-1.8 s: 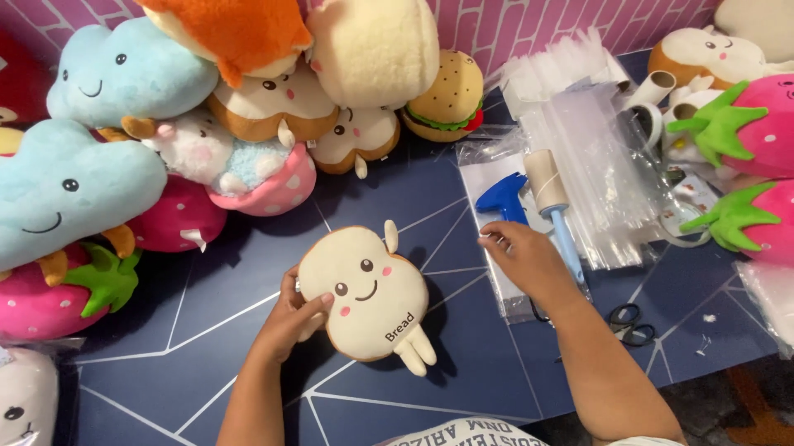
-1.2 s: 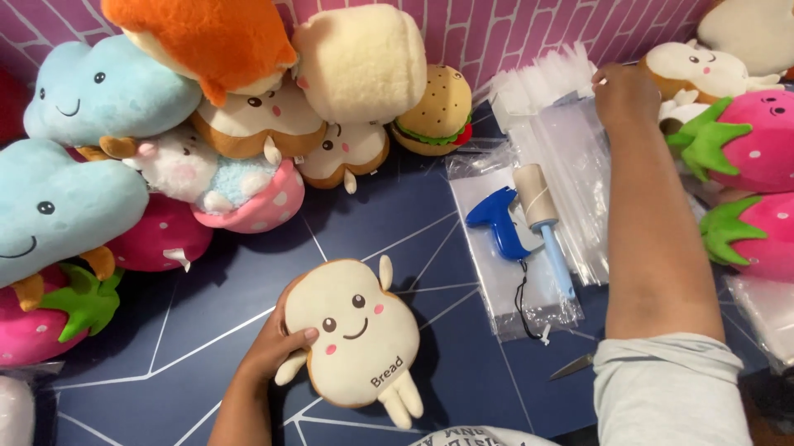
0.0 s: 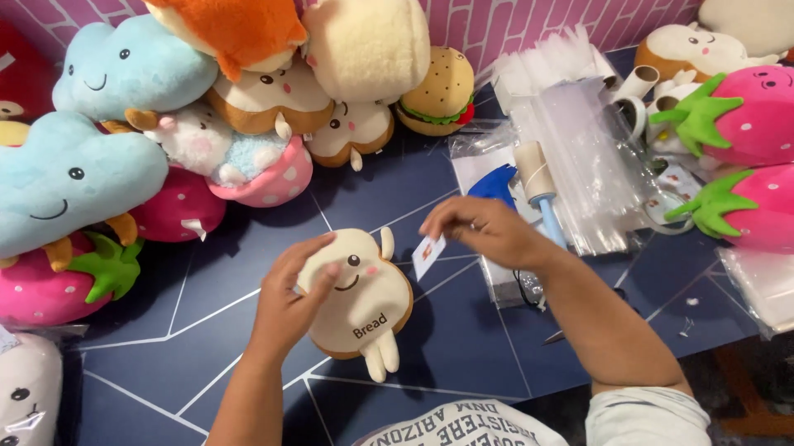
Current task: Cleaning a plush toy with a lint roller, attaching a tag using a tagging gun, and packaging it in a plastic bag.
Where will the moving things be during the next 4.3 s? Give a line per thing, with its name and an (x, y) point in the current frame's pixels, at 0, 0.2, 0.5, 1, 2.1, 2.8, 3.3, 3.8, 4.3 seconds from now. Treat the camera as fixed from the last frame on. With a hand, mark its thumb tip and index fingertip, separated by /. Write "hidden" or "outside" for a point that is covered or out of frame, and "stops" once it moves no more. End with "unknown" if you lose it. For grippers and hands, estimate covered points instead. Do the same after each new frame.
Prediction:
bread slice plush toy: (357, 295) (357, 295) (357, 295) (357, 295) (357, 295) (357, 295) (357, 295) (353, 290) (361, 275)
small paper tag: (428, 254) (405, 293) (393, 259) (388, 259) (382, 255) (384, 250) (396, 251) (401, 248) (397, 267)
blue tagging gun: (495, 186) (495, 186) (495, 186) (492, 186) (488, 193) (435, 265) (432, 267) (438, 259) (430, 281)
left hand: (341, 267)/(335, 237) (403, 296)/(393, 251) (396, 261)/(387, 242) (391, 260)/(383, 244) (378, 251)/(381, 245) (386, 250)/(384, 247) (398, 263)/(394, 245) (367, 262)/(335, 236) (372, 255)/(350, 215)
right hand: (442, 228)/(432, 239) (406, 268)/(402, 282) (468, 207)/(472, 192) (494, 216)/(508, 193) (487, 216)/(507, 196) (436, 279)/(425, 254) (430, 276)/(420, 249) (430, 263)/(429, 239) (417, 295)/(419, 257)

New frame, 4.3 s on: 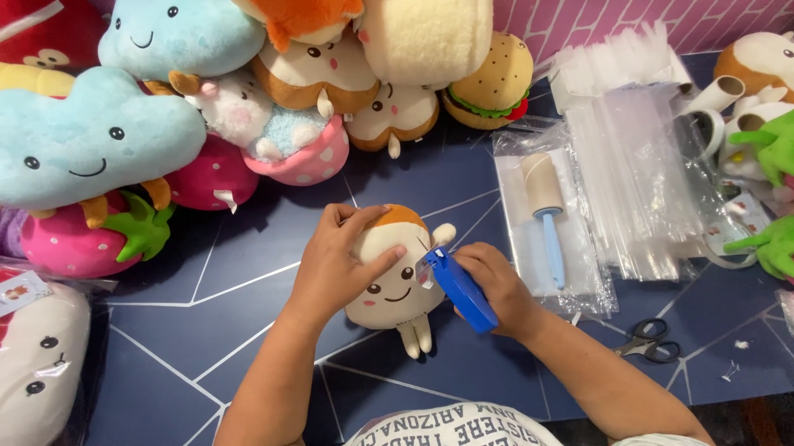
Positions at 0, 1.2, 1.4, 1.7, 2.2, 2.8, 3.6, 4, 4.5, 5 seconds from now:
blue tagging gun: (460, 290) (442, 303) (441, 303) (440, 303) (439, 303) (440, 300) (446, 300) (449, 297) (448, 299) (453, 292)
left hand: (402, 255)/(385, 209) (402, 256)/(401, 248) (402, 255)/(404, 248) (403, 257)/(404, 248) (401, 255)/(404, 247) (408, 262)/(415, 254) (410, 267)/(415, 258) (415, 265)/(419, 255) (412, 265)/(411, 257) (402, 247)/(399, 245)
right hand: (444, 302)/(450, 261) (437, 299)/(439, 268) (438, 300)/(440, 267) (430, 305)/(438, 268) (432, 303)/(439, 270) (440, 292)/(440, 265) (445, 288)/(444, 272) (450, 280)/(451, 279) (435, 280)/(436, 271) (430, 293)/(436, 258)

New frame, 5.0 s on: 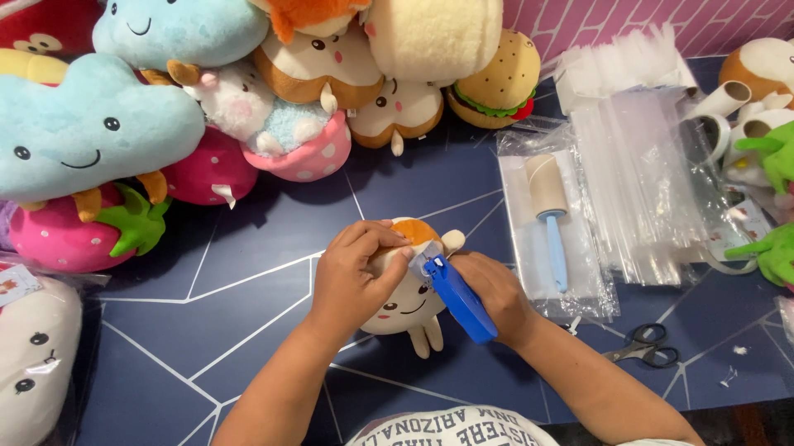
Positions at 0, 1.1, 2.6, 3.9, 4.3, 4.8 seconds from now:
bread slice plush toy: (402, 282) (392, 283) (388, 287) (377, 286) stops
small paper tag: (426, 259) (413, 251) (399, 230) (377, 230) stops
blue tagging gun: (458, 297) (513, 256) (482, 273) stops
clear plastic bag: hidden hidden (650, 189) (327, 240) (380, 276) (355, 272)
left hand: (409, 251)/(405, 248) (387, 243)/(378, 232) (356, 262)/(349, 236) (313, 265)/(296, 248) (363, 283)/(358, 277) (321, 272)/(327, 263)
right hand: (435, 298)/(441, 261) (497, 246)/(518, 226) (644, 199)/(679, 186) (383, 283)/(386, 233) (382, 268)/(361, 260) (383, 279)/(383, 232)

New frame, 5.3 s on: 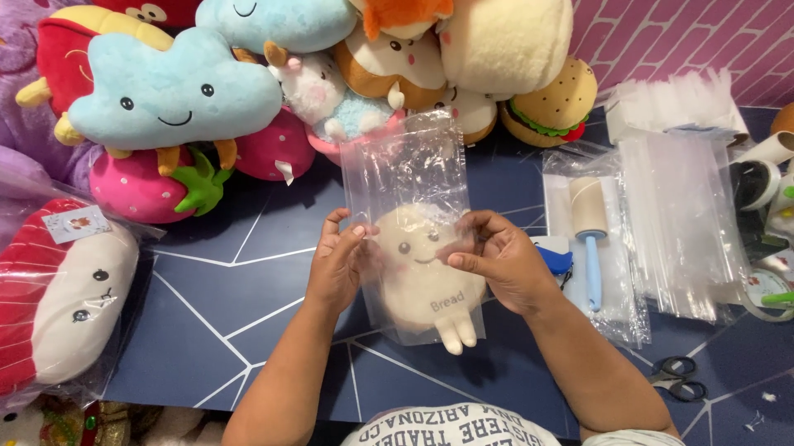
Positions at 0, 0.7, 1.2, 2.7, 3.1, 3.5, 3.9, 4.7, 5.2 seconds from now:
clear plastic bag: (413, 229) (411, 231) (421, 233) (422, 241) (421, 280) (416, 304) (432, 309) (424, 309) (406, 310)
left hand: (360, 231)/(348, 216) (369, 230)/(357, 202) (367, 232)/(359, 205) (367, 237)/(354, 207) (417, 249)/(433, 220) (458, 254)/(459, 234) (438, 246)/(427, 242) (414, 230)/(405, 232) (380, 217)/(373, 225)
right hand: (444, 260)/(452, 225) (466, 234)/(453, 212) (470, 232)/(459, 214) (488, 220)/(480, 223) (463, 247)/(454, 252) (466, 253)/(453, 257) (468, 248)/(457, 255) (496, 217)/(490, 215) (727, 260)/(712, 237)

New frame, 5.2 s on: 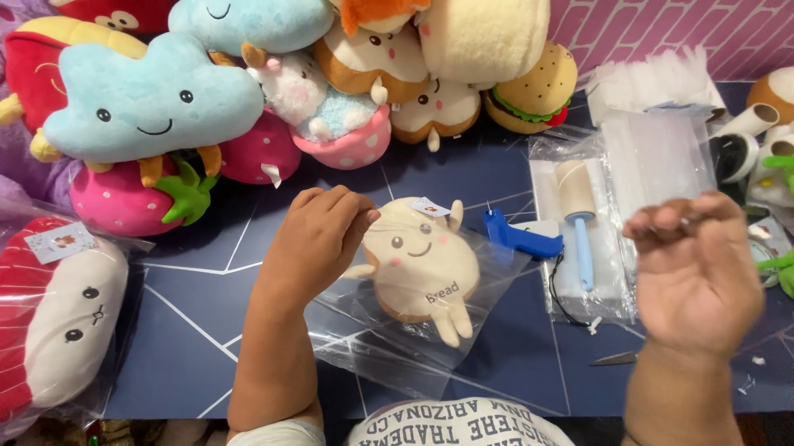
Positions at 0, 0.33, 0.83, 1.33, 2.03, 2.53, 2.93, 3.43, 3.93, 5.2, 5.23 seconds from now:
bread slice plush toy: (421, 259) (421, 259) (421, 259) (421, 259) (421, 259) (421, 259) (421, 259) (424, 265) (435, 281) (419, 277) (416, 280)
small paper tag: (429, 207) (429, 207) (429, 207) (429, 207) (429, 207) (429, 207) (429, 207) (461, 222) hidden (462, 343) (463, 344)
clear plastic bag: (403, 304) (404, 310) (407, 310) (398, 310) (436, 332) (389, 277) (334, 297) (254, 301) (241, 296) (278, 302) (278, 302)
left hand: (371, 212)/(365, 221) (377, 217)/(373, 218) (369, 214)/(368, 216) (376, 208)/(371, 203) (449, 228)/(439, 228) (316, 320)/(271, 285) (263, 339)/(252, 307) (311, 326)/(281, 286) (355, 327)/(345, 298) (363, 304)/(370, 308) (355, 303)/(364, 307)
right hand: (710, 232)/(694, 211) outside (695, 409)/(712, 405) (706, 398)/(719, 386) (517, 359)/(528, 259) (471, 256)/(483, 222) (456, 245)/(443, 229) (442, 269)/(440, 236) (449, 314)/(454, 253) (442, 320)/(433, 252) (438, 321)/(422, 258)

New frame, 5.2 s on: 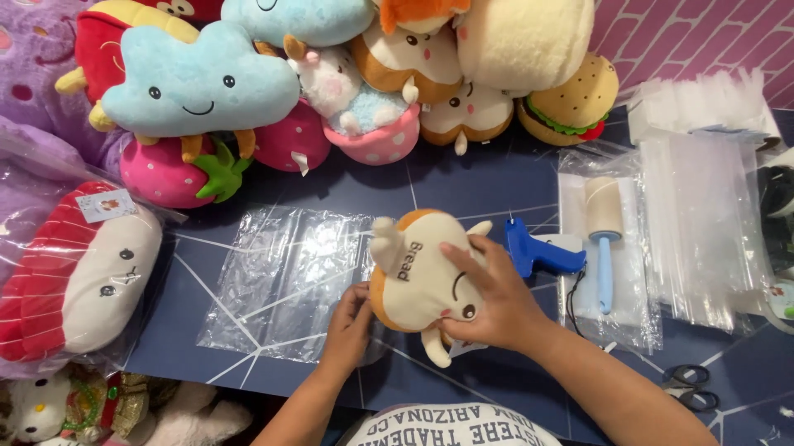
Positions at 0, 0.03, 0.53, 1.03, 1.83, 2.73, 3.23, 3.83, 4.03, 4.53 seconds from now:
bread slice plush toy: (428, 275) (425, 278) (416, 286) (424, 298) (403, 324) (388, 287) (390, 289) (381, 281) (382, 280) (374, 289)
small paper tag: (464, 346) (465, 348) (451, 348) (438, 357) (413, 387) (369, 338) (373, 344) (397, 348) (408, 347) (446, 309)
clear plastic bag: (292, 284) (291, 283) (297, 280) (313, 270) (335, 241) (381, 247) (373, 241) (357, 240) (355, 237) (354, 279)
left hand: (371, 296)/(378, 300) (365, 293)/(372, 299) (381, 309)/(390, 281) (419, 352)/(417, 311) (365, 388)/(361, 360) (348, 327)/(340, 319) (346, 320)/(334, 295) (371, 353)/(381, 336) (382, 357)/(393, 330) (439, 400)/(450, 344)
right hand: (447, 320)/(444, 252) (443, 321)/(433, 257) (407, 324)/(397, 257) (426, 271)/(411, 234) (467, 344)/(437, 280) (442, 317)/(446, 274) (437, 342)/(446, 274) (443, 311)/(462, 265) (435, 333)/(458, 260) (450, 309)/(481, 266)

